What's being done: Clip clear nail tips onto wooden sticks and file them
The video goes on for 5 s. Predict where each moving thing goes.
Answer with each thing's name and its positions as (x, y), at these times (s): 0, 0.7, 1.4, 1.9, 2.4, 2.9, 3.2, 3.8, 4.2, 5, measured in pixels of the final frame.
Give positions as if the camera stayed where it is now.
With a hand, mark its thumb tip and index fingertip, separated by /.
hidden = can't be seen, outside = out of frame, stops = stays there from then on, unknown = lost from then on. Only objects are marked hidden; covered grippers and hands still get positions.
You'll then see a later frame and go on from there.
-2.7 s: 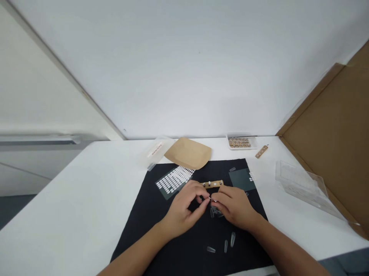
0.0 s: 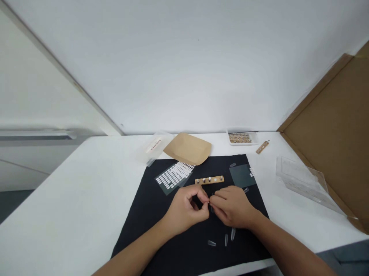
left hand: (207, 207)/(205, 205) (210, 206)/(205, 204) (213, 201)/(209, 198) (212, 201)/(210, 199) (212, 203)/(210, 200) (212, 201)/(210, 200) (212, 198)/(210, 200) (212, 200)/(211, 204) (207, 196)/(210, 200) (184, 157)/(186, 157)
right hand: (213, 205)/(216, 208) (212, 205)/(217, 210) (214, 201)/(218, 207) (214, 202)/(218, 207) (214, 204)/(218, 209) (214, 203)/(218, 208) (213, 204)/(218, 208) (213, 199)/(215, 201) (213, 198)/(213, 199) (212, 200)/(211, 199)

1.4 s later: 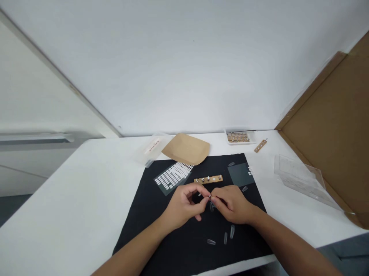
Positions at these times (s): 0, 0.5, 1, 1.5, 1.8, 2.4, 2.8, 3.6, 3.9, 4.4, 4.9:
small metal nail stand peg: (210, 197) (211, 197) (211, 198) (210, 198) (211, 197) (210, 199) (210, 196) (209, 196) (211, 190) (220, 176) (214, 175)
left hand: (211, 200)/(208, 197) (211, 200)/(209, 198) (211, 202)/(208, 200) (210, 200)/(208, 200) (211, 197)/(208, 200) (210, 199)/(209, 203) (206, 195)/(209, 199) (183, 157)/(184, 157) (180, 161)/(184, 158) (199, 184)/(200, 178) (201, 186)/(202, 176)
right hand: (212, 200)/(217, 206) (212, 201)/(217, 206) (213, 202)/(217, 207) (212, 202)/(217, 207) (212, 203)/(217, 207) (212, 198)/(214, 200) (212, 198)/(211, 198) (211, 199)/(210, 198) (215, 192)/(211, 192) (222, 177)/(217, 175) (215, 174)/(213, 172)

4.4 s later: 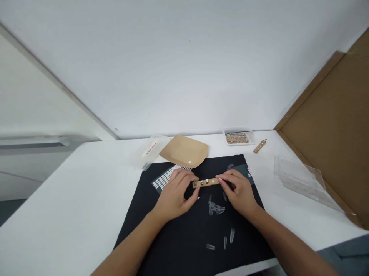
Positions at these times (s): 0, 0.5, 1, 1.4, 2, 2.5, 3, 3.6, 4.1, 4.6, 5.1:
small metal nail stand peg: (219, 179) (213, 178) (211, 180) (211, 180) (212, 180) (215, 180) stops
small metal nail stand peg: (201, 183) (201, 183) (201, 183) (201, 183) (201, 183) (201, 183) (201, 183) (201, 183) (201, 183) (202, 186) (208, 192)
left hand: (197, 187)/(199, 182) (200, 189)/(201, 179) (199, 188)/(201, 181) (199, 187)/(201, 182) (199, 187)/(201, 181) (198, 187)/(202, 182) (198, 187)/(201, 182) (200, 187)/(202, 182) (201, 183)/(202, 185) (201, 186)/(204, 186) (206, 192)/(206, 190)
right hand: (221, 180)/(216, 177) (213, 177)/(212, 175) (211, 179)/(211, 178) (211, 182)/(211, 178) (215, 181)/(213, 180) (215, 181)/(214, 180) (216, 181)/(215, 181) (215, 181)/(215, 181) (214, 183)/(213, 180) (215, 185)/(215, 173) (208, 199)/(206, 190)

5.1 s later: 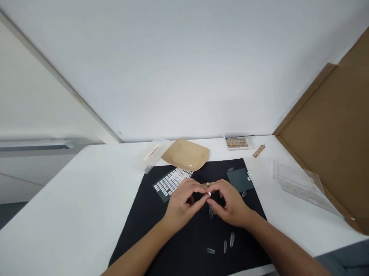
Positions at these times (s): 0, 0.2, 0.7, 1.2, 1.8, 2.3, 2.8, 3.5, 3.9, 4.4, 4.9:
small metal nail stand peg: (209, 194) (210, 195) (209, 199) (211, 202) (211, 201) (211, 199) (209, 198) (209, 202) (208, 203) (209, 205) (210, 201)
left hand: (207, 194)/(207, 192) (207, 196)/(207, 194) (209, 200)/(207, 199) (212, 210)/(212, 201) (209, 203)/(214, 198) (207, 200)/(212, 196) (207, 199)/(209, 197) (206, 197)/(206, 202) (205, 199)/(204, 205) (204, 201)/(203, 205) (206, 200)/(208, 199)
right hand: (209, 201)/(207, 193) (209, 201)/(208, 194) (211, 200)/(210, 202) (208, 201)/(209, 208) (211, 202)/(211, 206) (209, 200)/(212, 206) (209, 205)/(211, 209) (208, 209)/(214, 210) (206, 210)/(214, 210) (207, 212)/(213, 211) (208, 206)/(215, 208)

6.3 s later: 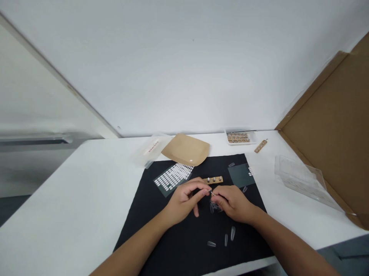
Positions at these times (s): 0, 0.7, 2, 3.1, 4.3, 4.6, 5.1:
small metal nail stand peg: (212, 192) (211, 196) (211, 199) stops
left hand: (208, 191)/(212, 191) (208, 197)/(209, 197) (209, 201)/(211, 199) (206, 200)/(207, 206) (208, 203)/(210, 201) (209, 200)/(210, 200) (210, 198)/(209, 202)

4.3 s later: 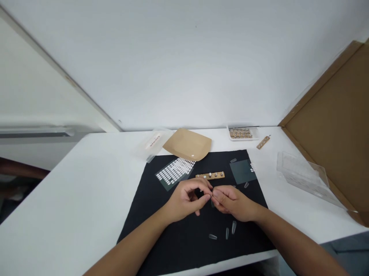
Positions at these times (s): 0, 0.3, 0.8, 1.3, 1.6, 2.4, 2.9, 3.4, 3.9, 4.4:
left hand: (210, 198)/(211, 196) (211, 195)/(212, 195) (211, 193)/(210, 197) (209, 189)/(211, 190) (209, 191)/(211, 188) (209, 192)/(212, 190) (209, 193)/(211, 193) (210, 195)/(211, 193) (209, 192)/(211, 192) (210, 190)/(211, 190)

